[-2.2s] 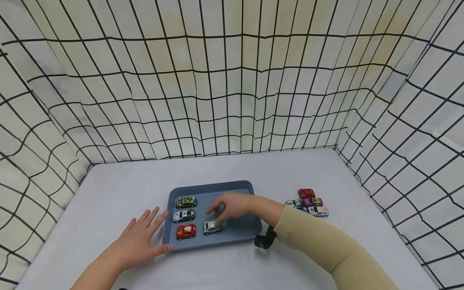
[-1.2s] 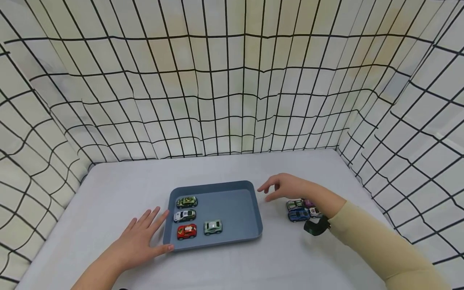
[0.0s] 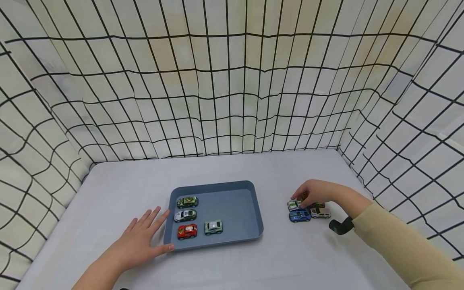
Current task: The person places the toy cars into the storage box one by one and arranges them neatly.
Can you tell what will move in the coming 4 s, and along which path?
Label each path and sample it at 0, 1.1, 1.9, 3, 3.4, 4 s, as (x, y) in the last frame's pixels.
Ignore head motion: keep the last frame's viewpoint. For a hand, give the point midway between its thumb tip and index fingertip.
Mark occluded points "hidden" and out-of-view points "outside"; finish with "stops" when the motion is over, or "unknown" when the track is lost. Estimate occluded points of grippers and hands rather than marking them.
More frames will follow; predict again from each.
white and green striped toy car: (295, 205) (291, 205) (288, 202) (274, 193) (259, 191) (236, 195)
right hand: (286, 203) (280, 203) (276, 201) (263, 192) (248, 190) (224, 194)

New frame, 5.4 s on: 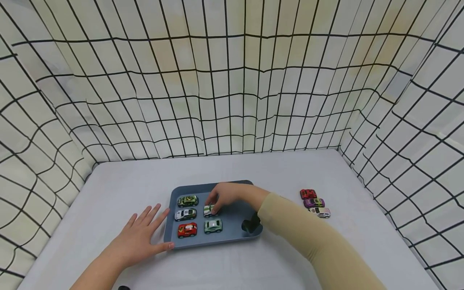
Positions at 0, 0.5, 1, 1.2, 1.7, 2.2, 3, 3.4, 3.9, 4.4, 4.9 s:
blue toy car: (296, 216) (296, 216) (296, 216) (296, 216) (296, 216) (296, 216) (297, 215) (296, 215) (293, 212) (283, 203) (267, 197)
right hand: (200, 209) (199, 206) (203, 200) (209, 195) (235, 190) (270, 202) (285, 213) (286, 216) (283, 212) (273, 203) (256, 196)

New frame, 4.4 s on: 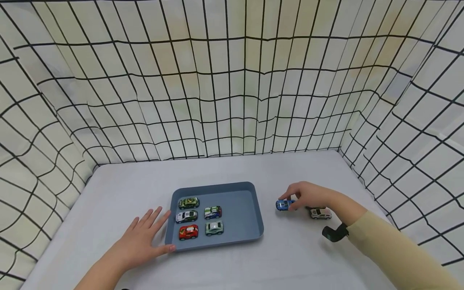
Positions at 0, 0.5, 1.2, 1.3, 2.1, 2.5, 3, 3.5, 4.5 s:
blue toy car: (285, 205) (268, 198) (233, 192) (229, 192) (215, 197) (212, 200) stops
right hand: (274, 205) (257, 198) (222, 191) (219, 192) (205, 196) (203, 199) (201, 200) (201, 197) (231, 185)

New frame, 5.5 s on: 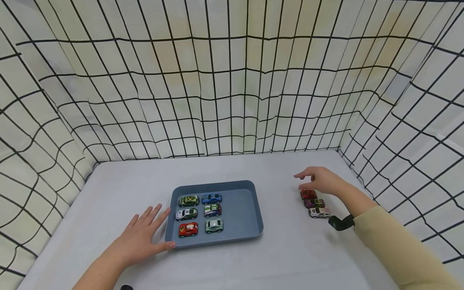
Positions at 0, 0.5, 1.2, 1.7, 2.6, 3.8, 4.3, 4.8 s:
dark red toy car: (308, 194) (308, 194) (309, 193) (308, 192) (296, 187) (243, 206) (240, 218) (241, 220)
right hand: (287, 183) (294, 189) (297, 192) (296, 191) (283, 185) (232, 206) (228, 218) (228, 218)

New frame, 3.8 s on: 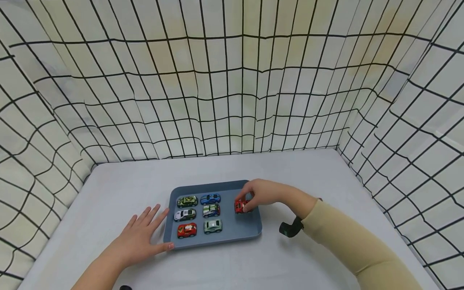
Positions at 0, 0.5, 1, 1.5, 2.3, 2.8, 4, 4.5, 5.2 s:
dark red toy car: (241, 206) (239, 219) stops
purple toy car: (312, 202) (312, 202) (312, 202) (312, 202) (312, 202) (312, 202) (311, 201) (311, 201) (305, 194)
right hand: (230, 206) (226, 218) (226, 218) (227, 211) (253, 198) (288, 196) (300, 201) (300, 201) (293, 193)

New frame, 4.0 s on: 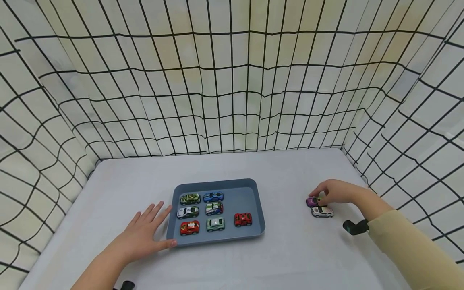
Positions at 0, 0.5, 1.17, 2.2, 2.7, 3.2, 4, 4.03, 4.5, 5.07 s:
purple toy car: (315, 201) (316, 201) (309, 194) (264, 190) (247, 196) (241, 205) stops
right hand: (304, 201) (303, 201) (297, 193) (252, 189) (236, 194) (230, 203) (229, 200) (229, 200) (237, 195) (265, 192)

